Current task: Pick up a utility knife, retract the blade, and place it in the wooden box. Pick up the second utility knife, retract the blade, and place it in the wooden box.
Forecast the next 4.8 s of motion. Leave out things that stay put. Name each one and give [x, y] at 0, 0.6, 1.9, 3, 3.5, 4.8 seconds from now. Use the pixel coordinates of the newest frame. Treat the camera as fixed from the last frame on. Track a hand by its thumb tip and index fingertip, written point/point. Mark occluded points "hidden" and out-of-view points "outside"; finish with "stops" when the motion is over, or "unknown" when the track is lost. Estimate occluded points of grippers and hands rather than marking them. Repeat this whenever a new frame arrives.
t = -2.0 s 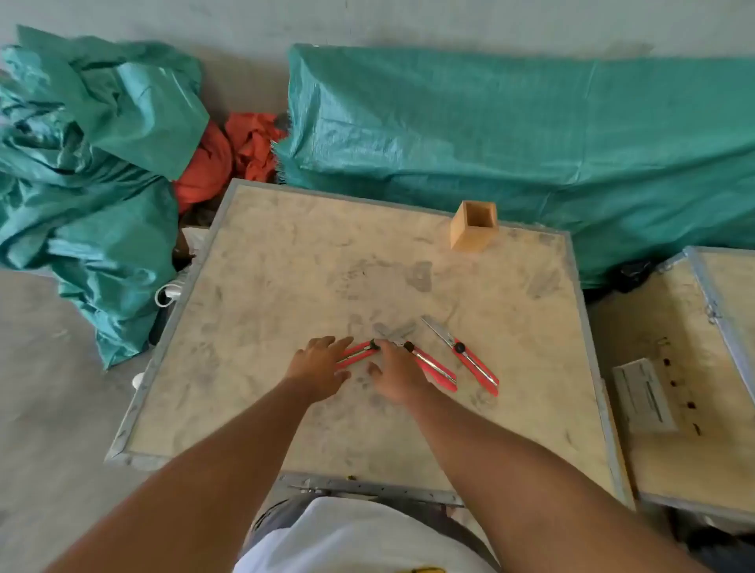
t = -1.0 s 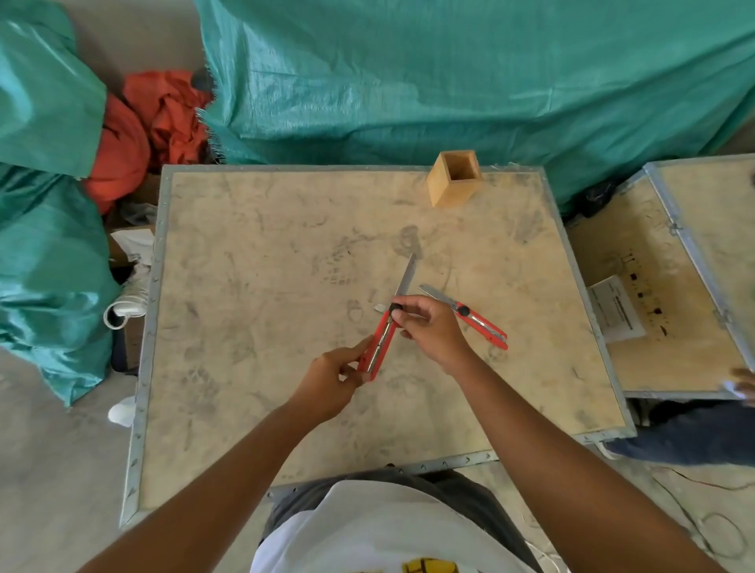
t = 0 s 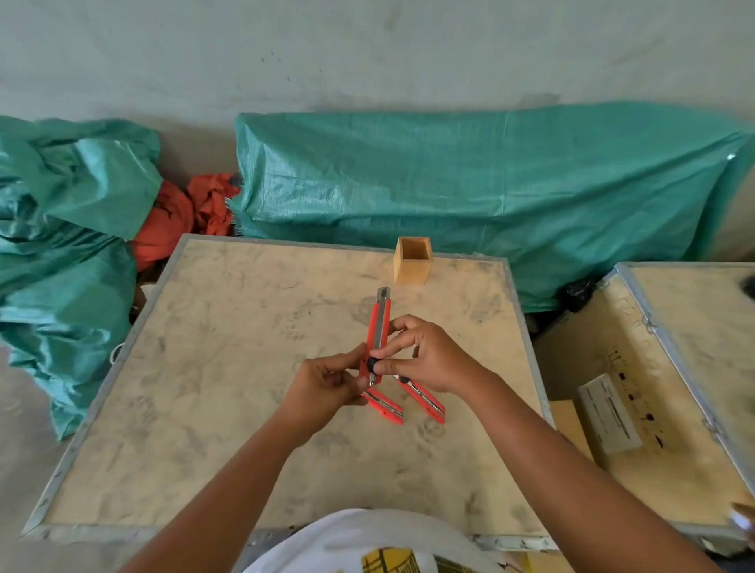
red utility knife: [377, 334] [382, 318] [437, 222] [422, 242] stops
red utility knife: [379, 402] [379, 402] [379, 402] [379, 402] [379, 402] [367, 360]
left hand: [366, 382]/[370, 348] [367, 366]/[372, 334] [416, 252]/[408, 228] [404, 277]/[390, 254] [372, 402]/[351, 380] [363, 392]/[365, 353]
right hand: [374, 367]/[369, 351] [375, 349]/[370, 332] [441, 229]/[437, 216] [428, 270]/[422, 262] [385, 366]/[369, 361] [368, 345]/[364, 334]

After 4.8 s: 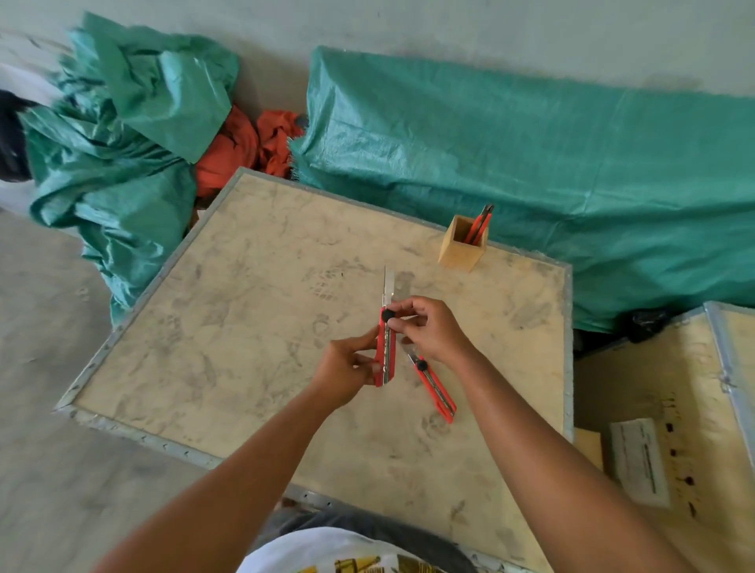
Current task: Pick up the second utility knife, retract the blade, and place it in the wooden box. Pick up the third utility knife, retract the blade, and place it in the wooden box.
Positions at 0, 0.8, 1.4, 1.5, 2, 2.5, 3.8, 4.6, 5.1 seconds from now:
red utility knife: [386, 339] [399, 279] [421, 280] [425, 279] [476, 235] [476, 216] [472, 224] stops
red utility knife: [432, 385] [432, 385] [432, 385] [432, 385] [432, 385] [432, 385] [432, 385] [430, 392] [443, 368]
left hand: [374, 370]/[385, 331] [387, 312]/[400, 275] [405, 312]/[419, 278] [409, 310]/[424, 274] [457, 259]/[472, 230] [462, 241]/[464, 211] [443, 318]/[431, 290] [427, 414]/[437, 400] [440, 405]/[445, 368]
right hand: [391, 324]/[389, 311] [396, 312]/[399, 294] [413, 312]/[418, 299] [419, 301]/[422, 291] [485, 236]/[484, 217] [481, 217]/[481, 206] [457, 308]/[450, 301] [430, 382]/[420, 371] [449, 355]/[445, 343]

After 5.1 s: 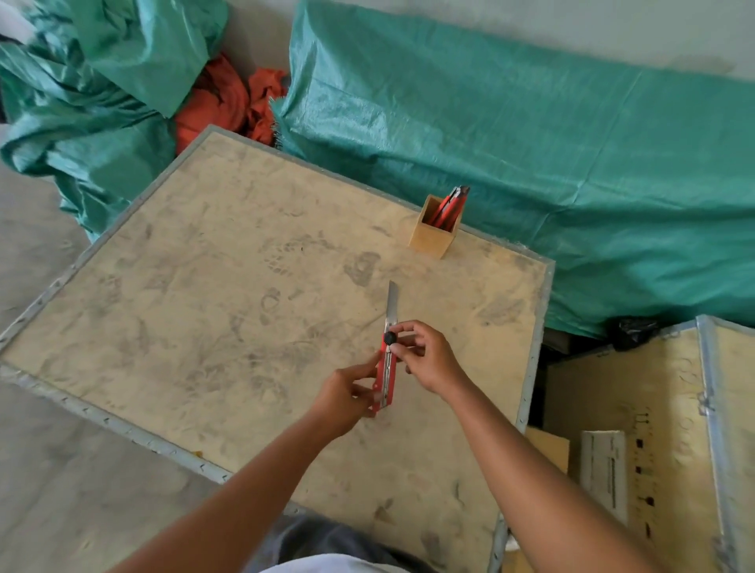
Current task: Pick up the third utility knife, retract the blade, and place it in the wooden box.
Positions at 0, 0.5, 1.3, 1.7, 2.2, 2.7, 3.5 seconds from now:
red utility knife: [387, 359] [346, 330] [251, 262] [289, 280] [355, 281] [461, 188] [444, 208]
left hand: [375, 398]/[386, 360] [331, 365]/[345, 326] [222, 300]/[244, 264] [260, 319]/[283, 280] [327, 315]/[346, 279] [426, 214]/[442, 191] [432, 227]/[430, 195]
right hand: [393, 346]/[391, 333] [352, 330]/[349, 314] [231, 295]/[239, 277] [266, 317]/[275, 295] [358, 283]/[360, 264] [461, 200]/[464, 178] [453, 214]/[451, 200]

